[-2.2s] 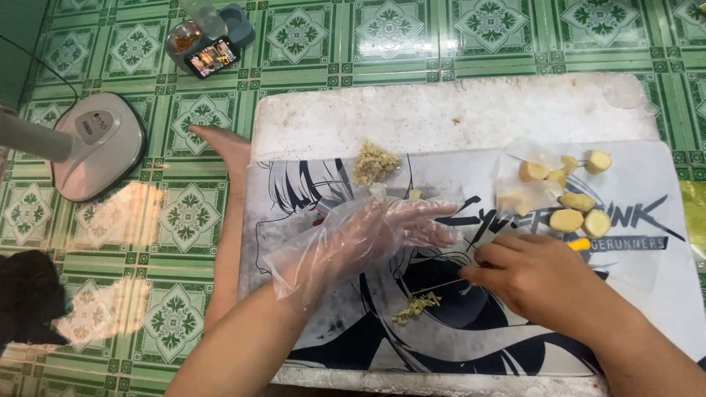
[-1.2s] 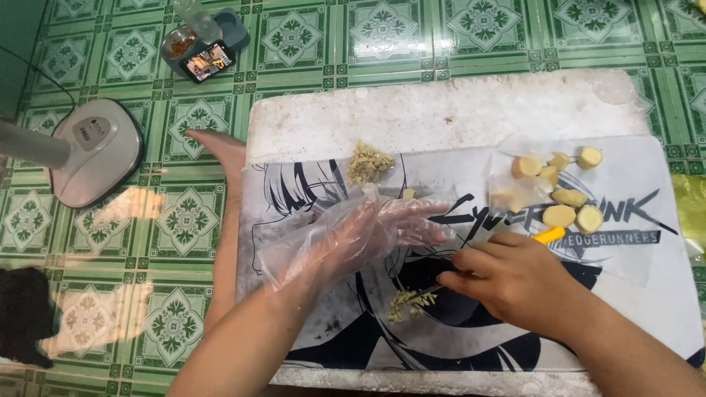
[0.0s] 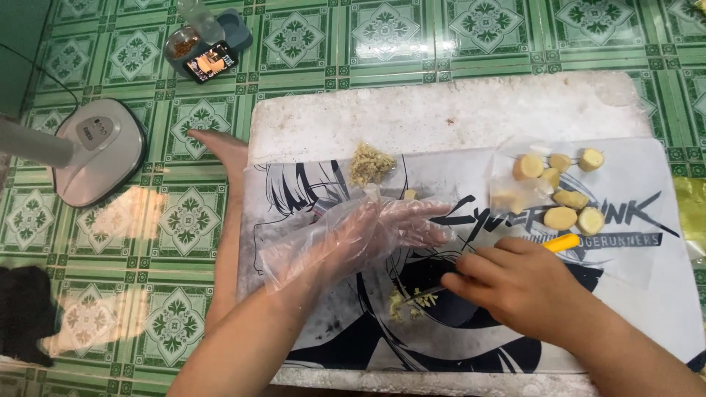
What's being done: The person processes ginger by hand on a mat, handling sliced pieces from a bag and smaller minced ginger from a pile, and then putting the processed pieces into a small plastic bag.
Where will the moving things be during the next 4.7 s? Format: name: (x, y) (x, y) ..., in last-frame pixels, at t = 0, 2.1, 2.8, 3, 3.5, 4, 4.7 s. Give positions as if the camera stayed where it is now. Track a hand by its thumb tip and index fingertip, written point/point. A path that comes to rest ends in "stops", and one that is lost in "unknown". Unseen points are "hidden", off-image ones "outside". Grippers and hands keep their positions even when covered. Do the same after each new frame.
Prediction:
yellow-handled knife: (491, 271) (484, 266) (481, 271) (477, 276) (485, 258) (503, 249) (499, 244)
left hand: (376, 199)/(445, 213) (382, 202)/(444, 210) (395, 205)/(445, 204) (377, 177)/(440, 198) (397, 214)/(442, 213) (380, 219)/(449, 221) (353, 185)/(443, 200)
right hand: (470, 287)/(451, 274) (464, 280)/(438, 261) (460, 283)/(436, 264) (458, 290)/(434, 276) (467, 277)/(444, 258) (476, 257)/(462, 246) (471, 244)/(463, 245)

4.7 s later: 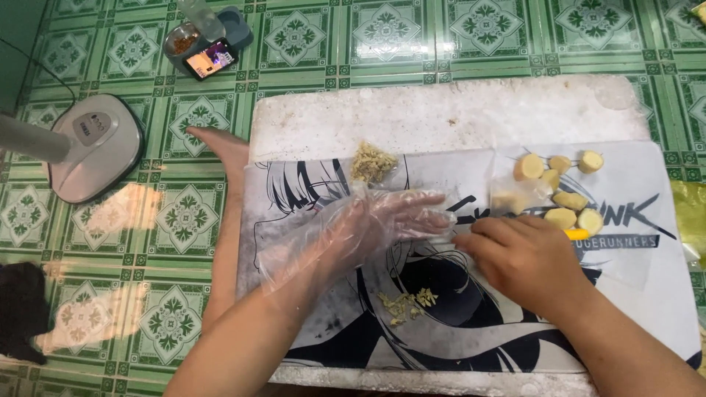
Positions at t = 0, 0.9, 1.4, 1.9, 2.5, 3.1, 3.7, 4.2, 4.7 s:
yellow-handled knife: (499, 244) (479, 253) (491, 265) (489, 244) (498, 272) (496, 270) (473, 281) (467, 273) (454, 269)
left hand: (354, 184)/(442, 200) (375, 193)/(448, 199) (376, 194)/(447, 202) (383, 189)/(443, 207) (368, 193)/(444, 204) (371, 191)/(444, 204) (368, 193)/(444, 205) (372, 192)/(446, 203) (350, 186)/(436, 193)
right hand: (471, 244)/(463, 245) (454, 268)/(441, 258) (482, 274)/(463, 266) (466, 249)/(453, 241) (475, 282)/(465, 275) (491, 283)/(475, 286) (460, 291)/(444, 288) (444, 282)/(428, 272) (436, 274)/(419, 277)

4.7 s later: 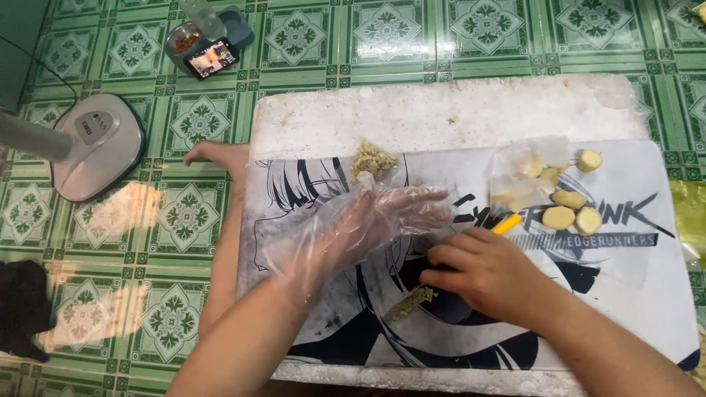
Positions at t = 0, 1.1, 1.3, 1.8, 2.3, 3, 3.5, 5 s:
yellow-handled knife: (457, 267) (480, 260) (473, 273) (480, 293) (480, 282) (488, 272) (484, 263) (483, 262)
left hand: (354, 183)/(439, 190) (372, 192)/(446, 200) (369, 192)/(442, 199) (368, 190)/(442, 200) (369, 194)/(443, 201) (370, 196)/(443, 200) (375, 194)/(446, 203) (368, 194)/(443, 202)
right hand: (439, 271)/(421, 275) (467, 269)/(447, 258) (460, 283)/(439, 271) (469, 300)/(449, 280) (479, 295)/(450, 267) (470, 282)/(441, 258) (462, 276)/(436, 256) (457, 276)/(432, 258)

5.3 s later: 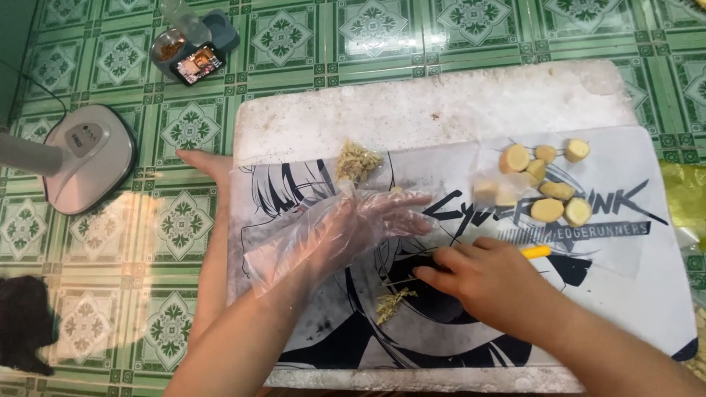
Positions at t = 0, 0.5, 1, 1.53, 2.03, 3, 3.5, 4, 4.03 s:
yellow-handled knife: (468, 268) (470, 272) (462, 272) (466, 282) (470, 276) (462, 273) (459, 268) (492, 297) (494, 297)
left hand: (349, 198)/(426, 200) (350, 200)/(426, 200) (351, 191)/(430, 201) (373, 198)/(443, 206) (370, 198)/(437, 203) (362, 201)/(433, 202) (384, 201)/(433, 201) (348, 199)/(427, 205) (346, 196)/(427, 203)
right hand: (451, 282)/(418, 264) (454, 285)/(419, 272) (454, 293)/(423, 282) (454, 302)/(425, 291) (454, 294)/(424, 282) (447, 288)/(417, 271) (441, 283)/(411, 269) (497, 314)/(466, 320) (496, 318)/(469, 324)

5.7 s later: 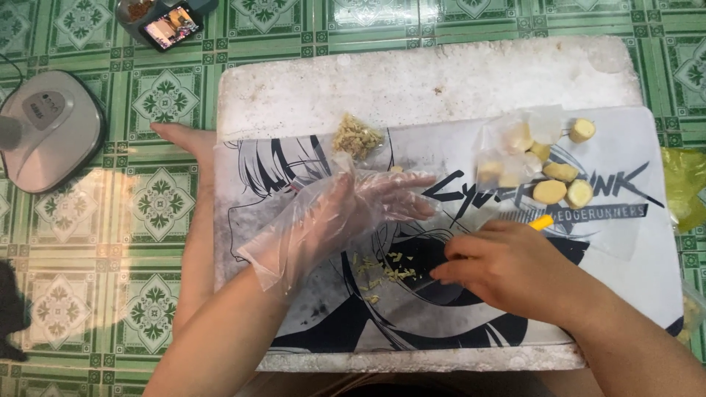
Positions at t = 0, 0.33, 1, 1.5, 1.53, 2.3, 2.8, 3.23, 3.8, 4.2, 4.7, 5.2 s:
yellow-handled knife: (481, 258) (461, 268) (475, 252) (459, 239) (459, 239) (458, 232) (450, 232) (450, 232) (453, 227) (458, 229) (460, 235) (448, 251)
small batch of ginger slivers: (385, 273) (383, 271) (380, 265) (378, 258) (379, 258) (381, 257) (379, 254) stops
left hand: (346, 160)/(423, 173) (381, 198)/(439, 191) (350, 172)/(433, 180) (357, 170)/(441, 177) (358, 169)/(441, 177) (364, 169)/(439, 178) (356, 168)/(437, 166) (354, 165)/(437, 169) stops
right hand: (460, 272)/(438, 267) (441, 283)/(420, 277) (449, 271)/(439, 274) (434, 245)/(426, 245) (432, 244)/(425, 245) (437, 239)/(422, 235) (431, 236)/(413, 232) (427, 241)/(407, 231) (432, 233)/(412, 228) (437, 236)/(414, 228) (442, 242)/(424, 237) (422, 261)/(411, 255)

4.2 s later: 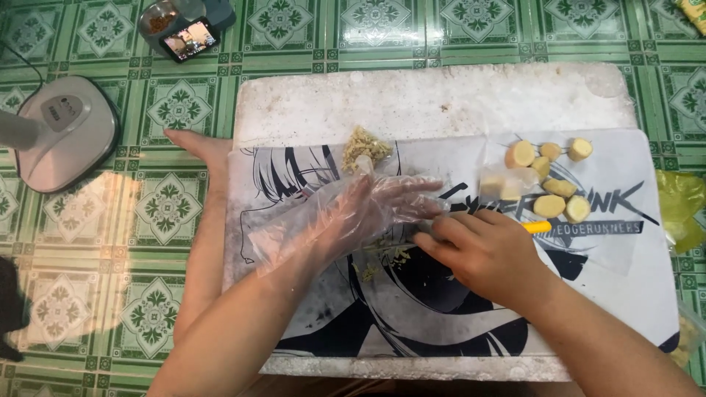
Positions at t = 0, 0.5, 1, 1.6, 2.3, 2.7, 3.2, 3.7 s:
yellow-handled knife: (461, 237) (463, 243) (451, 257) (451, 235) (441, 239) (462, 239) (462, 228) (459, 239)
right hand: (441, 243)/(419, 234) (445, 248)/(428, 243) (426, 266)/(415, 260) (430, 245)/(410, 239) (422, 245)/(404, 237) (440, 246)/(420, 237) (443, 235)/(424, 229) (442, 243)/(429, 240)

